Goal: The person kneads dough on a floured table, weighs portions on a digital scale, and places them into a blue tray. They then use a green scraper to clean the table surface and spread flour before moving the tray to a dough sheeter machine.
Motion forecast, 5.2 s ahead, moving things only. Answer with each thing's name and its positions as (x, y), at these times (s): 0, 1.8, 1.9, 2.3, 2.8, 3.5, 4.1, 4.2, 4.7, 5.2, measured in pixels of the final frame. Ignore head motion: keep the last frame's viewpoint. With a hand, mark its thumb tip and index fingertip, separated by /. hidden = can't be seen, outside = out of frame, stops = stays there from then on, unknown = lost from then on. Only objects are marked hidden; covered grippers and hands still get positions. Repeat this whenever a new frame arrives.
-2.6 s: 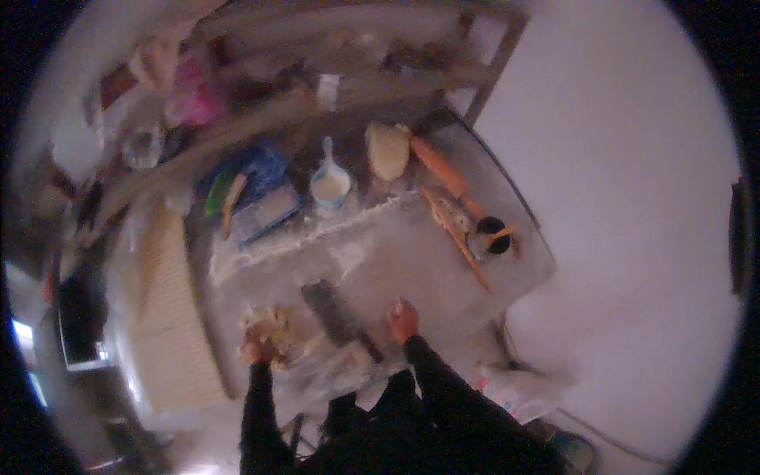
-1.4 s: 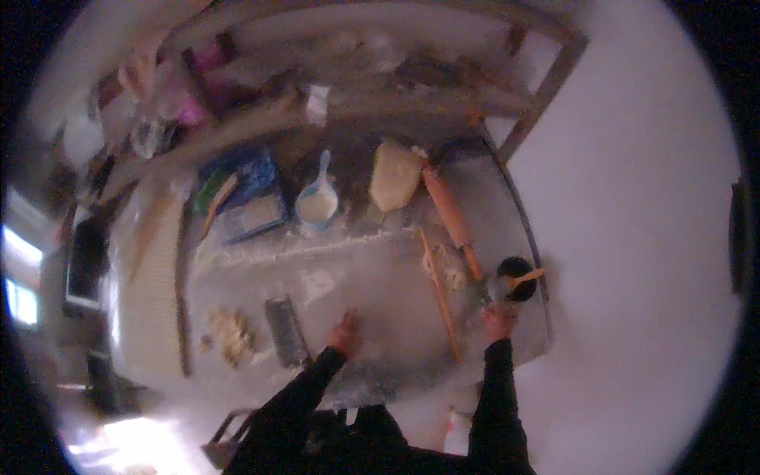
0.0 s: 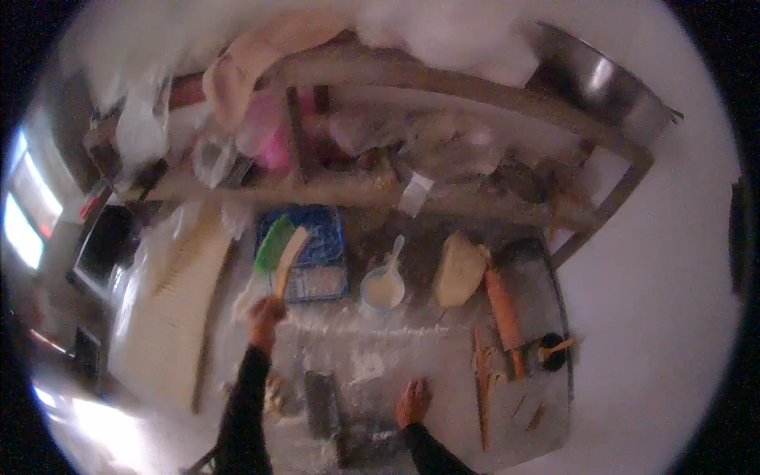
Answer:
green hand brush with wooden handle: (283, 252) (413, 145) stops
cleaver: (324, 410) (324, 410) (324, 410) (324, 410) (324, 410) (328, 383) (379, 401) stops
pile of small dough pieces: (273, 395) (273, 395) (273, 395) (273, 395) (273, 395) (248, 359) (257, 374) stops
left hand: (273, 300)/(279, 305) (345, 326)/(343, 324) (359, 317)/(361, 317) (368, 317)/(365, 313) (223, 382)/(203, 371) (251, 370)/(234, 351) (278, 371)/(260, 354) (307, 378)/(293, 360) (405, 389)/(403, 374) (409, 323)/(401, 315)
right hand: (408, 392)/(416, 380) (409, 391)/(416, 375) (414, 389)/(422, 374) (409, 380)/(416, 367) (388, 380)/(401, 365) (373, 417)/(377, 404) (475, 366)/(494, 356) (485, 355)/(500, 349) (475, 344)/(481, 345) (462, 350)/(473, 344)

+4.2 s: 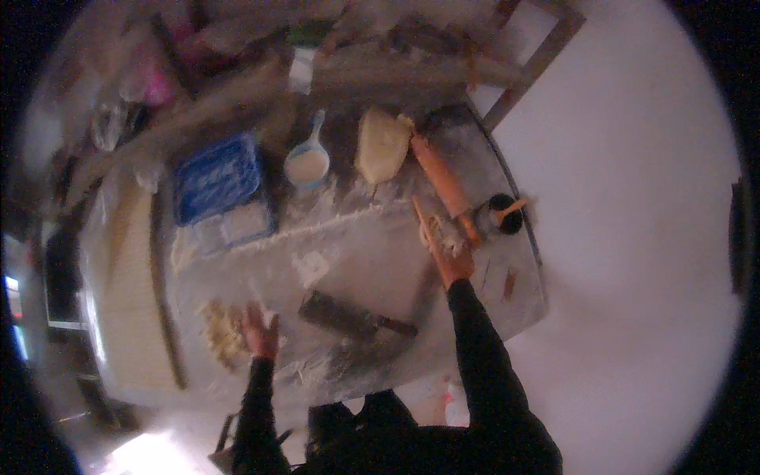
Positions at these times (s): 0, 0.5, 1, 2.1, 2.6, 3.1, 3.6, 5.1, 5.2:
digital scale with blue tray: (221, 195) (221, 195) (221, 195) (221, 195) (221, 195) (221, 195) (229, 195) (252, 231) (252, 231)
large dough slab: (382, 146) (382, 146) (382, 146) (386, 149) (385, 218) (367, 239) (380, 237) stops
pile of small dough pieces: (224, 332) (224, 332) (224, 332) (224, 332) (224, 332) (224, 332) (224, 332) (236, 347) (234, 341)
small dough roll: (405, 122) (405, 122) (405, 122) (405, 122) (415, 196) (405, 216) stops
left hand: (273, 318)/(255, 304) (372, 300)/(366, 285) (358, 229)/(348, 222) (380, 178)/(378, 170) (360, 257)/(360, 265) (343, 278)/(342, 278) (206, 236)/(195, 233) (241, 342)/(217, 329) (240, 346)/(217, 330)
right hand: (446, 248)/(461, 239) (433, 238)/(439, 238) (421, 247)/(431, 238) (421, 251)/(429, 238) (434, 249)/(443, 237) (430, 251)/(443, 235) (302, 218)/(313, 202) (229, 336)/(221, 323) (233, 334)/(224, 321)

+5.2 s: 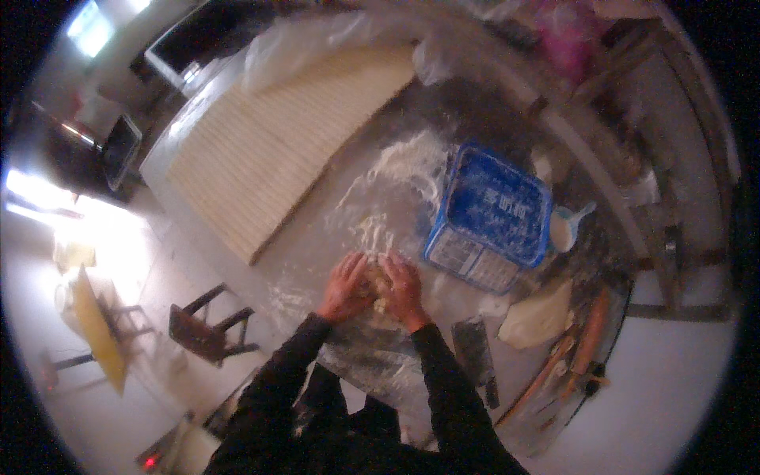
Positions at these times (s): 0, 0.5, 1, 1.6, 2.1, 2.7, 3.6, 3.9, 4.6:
pile of small dough pieces: (375, 286) (377, 282) (461, 235) (493, 204) stops
left hand: (372, 293)/(366, 260) (374, 270)/(377, 259) (471, 220)/(474, 214) (474, 191)/(470, 179) (431, 189)/(428, 188) (366, 318)/(358, 280) (451, 239)/(450, 231) (481, 207)/(479, 197) (512, 326)/(505, 328)
right hand: (379, 279)/(381, 258) (385, 270)/(384, 260) (476, 226)/(472, 219) (528, 213)/(533, 206) (526, 250)/(529, 247) (438, 322)/(443, 310) (435, 357)/(433, 348) (480, 366)/(480, 360) (555, 316)/(566, 311)

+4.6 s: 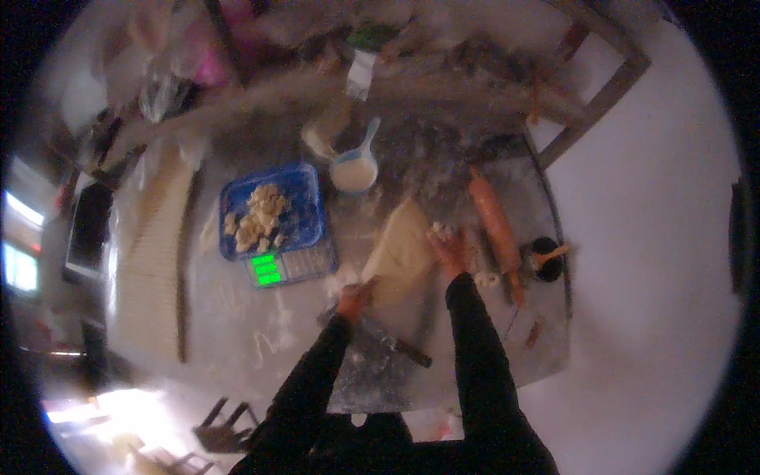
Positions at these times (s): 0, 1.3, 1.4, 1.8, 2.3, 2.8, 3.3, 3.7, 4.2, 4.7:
large dough slab: (400, 254) (250, 219) (243, 221) (258, 223) (236, 225) stops
long thin wooden rolling pin: (448, 302) (448, 302) (448, 302) (448, 302) (448, 302) (448, 302) (450, 296) (460, 297) (407, 289) (420, 287)
bunch of thin dough strips: (484, 279) (484, 279) (484, 279) (484, 279) (484, 279) (484, 279) (484, 279) (475, 267) (433, 251) (433, 254)
small dough roll: (441, 232) (314, 213) (298, 216) (304, 226) (282, 227) stops
left hand: (375, 287)/(376, 292) (208, 227)/(215, 217) (203, 227)/(210, 217) (224, 232)/(226, 230) (212, 256)/(209, 249) (407, 317)/(402, 287) (451, 289)/(446, 280) (469, 288)/(462, 280) (410, 285)/(402, 284) (409, 300)/(407, 298)
right hand: (430, 240)/(438, 227) (328, 214)/(327, 210) (311, 215)/(315, 212) (309, 226)/(324, 210) (397, 293)/(408, 279) (467, 326)/(472, 318) (463, 294)/(475, 284) (469, 276)/(483, 264) (425, 250)/(449, 236) (432, 258)/(440, 246)

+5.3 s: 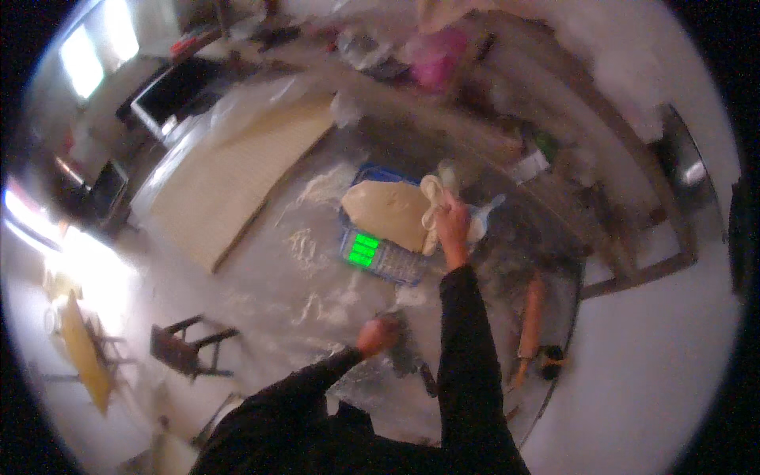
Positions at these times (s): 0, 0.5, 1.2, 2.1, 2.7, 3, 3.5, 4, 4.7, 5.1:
cleaver: (406, 346) (406, 346) (404, 347) (410, 350) (409, 349) (434, 348) (434, 348) (434, 344) (472, 332) (473, 330)
long thin wooden rolling pin: (476, 349) (476, 349) (476, 349) (476, 349) (476, 349) (476, 349) (498, 351) (516, 344) stops
bunch of thin dough strips: (432, 207) (398, 210) stops
left hand: (396, 330)/(394, 329) (361, 329)/(362, 325) (323, 299)/(322, 296) (343, 238)/(342, 236) (378, 271)/(378, 272) (387, 335)/(389, 336) (401, 350)/(398, 349) (391, 363)/(390, 359) (362, 373)/(361, 372) (363, 374)/(364, 370)
right hand: (434, 206)/(443, 192) (436, 269)/(449, 256) (426, 386)/(434, 382) (432, 384)/(436, 384) (424, 387)/(433, 380) (453, 376)/(474, 357) (465, 378)/(475, 371) (466, 367)/(477, 356) (479, 369)/(493, 367) (477, 382)/(485, 380)

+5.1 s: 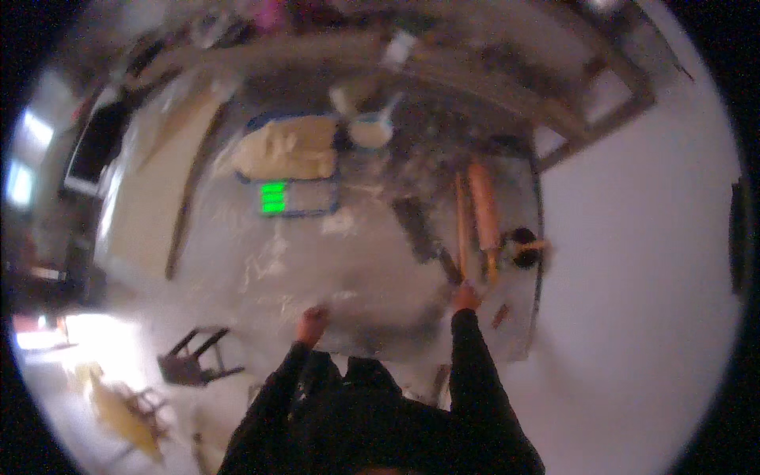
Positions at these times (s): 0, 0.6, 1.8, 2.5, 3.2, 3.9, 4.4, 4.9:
green hand brush with wooden handle: (414, 24) (414, 24) (418, 13) (240, 269) (223, 264) (191, 231) (202, 262) (222, 276)
left hand: (327, 315)/(328, 311) (357, 311)/(356, 307) (376, 292)/(371, 287) (296, 341)/(297, 342) (219, 357)/(223, 358) (224, 350)/(225, 348) stops
right hand: (455, 290)/(465, 284) (467, 295)/(475, 293) (422, 30)/(419, 29) (263, 312)/(263, 306) (231, 304)/(235, 303) (196, 262)/(199, 260) (209, 301)/(213, 299) (238, 321)/(240, 319)

